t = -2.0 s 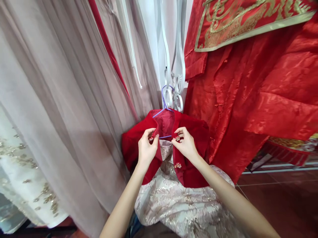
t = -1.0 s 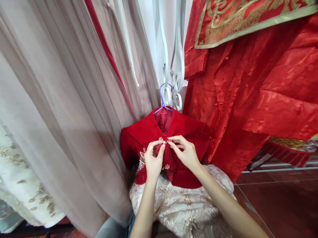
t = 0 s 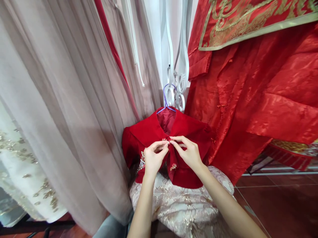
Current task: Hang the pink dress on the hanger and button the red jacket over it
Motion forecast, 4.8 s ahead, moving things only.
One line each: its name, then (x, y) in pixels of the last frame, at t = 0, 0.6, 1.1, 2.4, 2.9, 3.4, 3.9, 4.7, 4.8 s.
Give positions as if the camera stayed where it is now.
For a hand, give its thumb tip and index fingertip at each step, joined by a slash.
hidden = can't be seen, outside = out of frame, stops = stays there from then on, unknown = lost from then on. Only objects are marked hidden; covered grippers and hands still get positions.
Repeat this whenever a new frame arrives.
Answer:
left hand: (168, 146)/(168, 143) (169, 146)/(168, 143) (170, 146)/(169, 141) (170, 147)/(170, 143) (171, 145)/(171, 144) (161, 147)/(165, 145) (158, 158)/(166, 159) (148, 156)/(142, 156) (149, 156)/(143, 156)
right hand: (173, 143)/(169, 139) (174, 143)/(170, 139) (175, 142)/(170, 138) (174, 143)/(171, 139) (173, 141)/(171, 136) (176, 160)/(179, 151) (169, 170)/(171, 163) (166, 167)/(167, 159) (165, 167)/(165, 158)

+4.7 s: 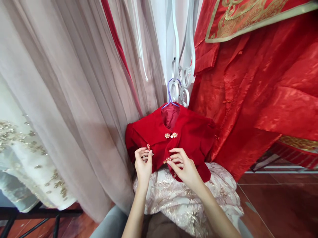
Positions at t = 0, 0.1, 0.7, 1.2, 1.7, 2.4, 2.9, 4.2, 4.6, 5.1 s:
left hand: (151, 151)/(145, 150) (152, 151)/(146, 150) (153, 154)/(152, 152) (155, 156)/(154, 152) (159, 163)/(157, 160) (145, 163)/(142, 163) (148, 168)/(147, 166) (162, 170)/(161, 167) (163, 172)/(161, 168) (163, 172)/(163, 170)
right hand: (169, 162)/(170, 154) (168, 161)/(168, 153) (157, 154)/(154, 151) (157, 153)/(155, 150) (169, 166)/(166, 159) (173, 168)/(175, 166) (177, 166)/(174, 162) (166, 169)/(161, 161) stops

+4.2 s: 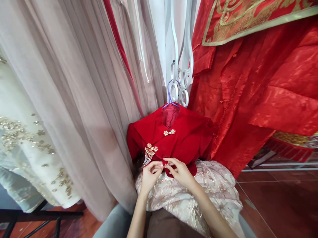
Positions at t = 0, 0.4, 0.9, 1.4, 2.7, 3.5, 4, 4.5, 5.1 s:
left hand: (164, 168)/(162, 165) (164, 170)/(162, 166) (165, 169)/(165, 168) (132, 159)/(132, 160) (165, 170)/(163, 170) (151, 149)/(151, 149) (152, 146)/(153, 145) (151, 145)/(148, 144) (173, 134)/(175, 134)
right hand: (168, 167)/(162, 160) (167, 167)/(162, 158) (167, 166)/(163, 160) (188, 152)/(185, 149) (167, 169)/(166, 168) (169, 170)/(170, 168) stops

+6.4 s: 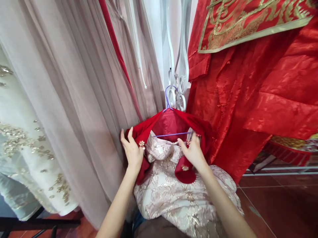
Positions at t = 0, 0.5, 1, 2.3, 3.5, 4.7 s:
red velvet jacket: (167, 129) (166, 127) (158, 146) (151, 153) stops
pink brocade dress: (180, 188) (180, 188) (185, 183) (183, 185) (183, 182) (182, 182)
left hand: (139, 144)/(133, 128) (132, 124)/(133, 127) (150, 144)/(151, 144) (139, 149)/(140, 150) (152, 126)/(150, 129) (134, 138)/(133, 138)
right hand: (178, 139)/(190, 130) (193, 118)/(193, 122) (199, 122)/(198, 125) (226, 137)/(226, 136) (234, 129)/(237, 132) (201, 121)/(199, 118)

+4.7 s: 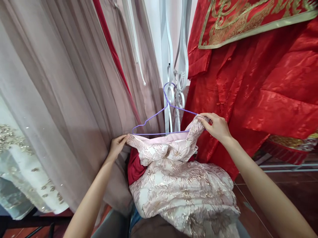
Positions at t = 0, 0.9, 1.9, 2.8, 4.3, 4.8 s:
red velvet jacket: (142, 159) (153, 149) (153, 147) (168, 131) (169, 142) (169, 141)
pink brocade dress: (179, 181) (179, 196) stops
left hand: (130, 136)/(130, 135) (145, 146)/(144, 141) (142, 137)/(143, 136) (137, 117)/(135, 113) (166, 140)/(161, 133) (167, 144)/(166, 142)
right hand: (199, 119)/(197, 116) (193, 151)/(193, 143) unknown

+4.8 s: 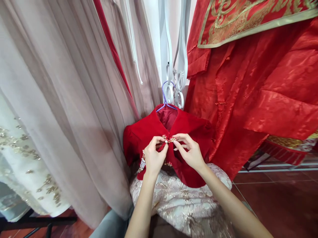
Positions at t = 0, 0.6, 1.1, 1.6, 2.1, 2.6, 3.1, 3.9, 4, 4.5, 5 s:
left hand: (166, 145)/(165, 142) (167, 142)/(169, 139) (166, 142)/(169, 142) (166, 142)/(169, 141) (167, 140)/(169, 140) (168, 140)/(170, 143) (165, 143)/(171, 145) (160, 162)/(161, 160) (163, 163)/(163, 162) (153, 154)/(148, 155) (149, 154)/(148, 154)
right hand: (175, 143)/(173, 138) (174, 138)/(168, 134) (173, 137)/(169, 135) (173, 139)/(169, 134) (173, 138)/(169, 133) (174, 138)/(171, 134) (181, 149)/(186, 137) (163, 166)/(165, 158) (164, 165)/(166, 158) (166, 161)/(165, 155) (156, 158)/(150, 156)

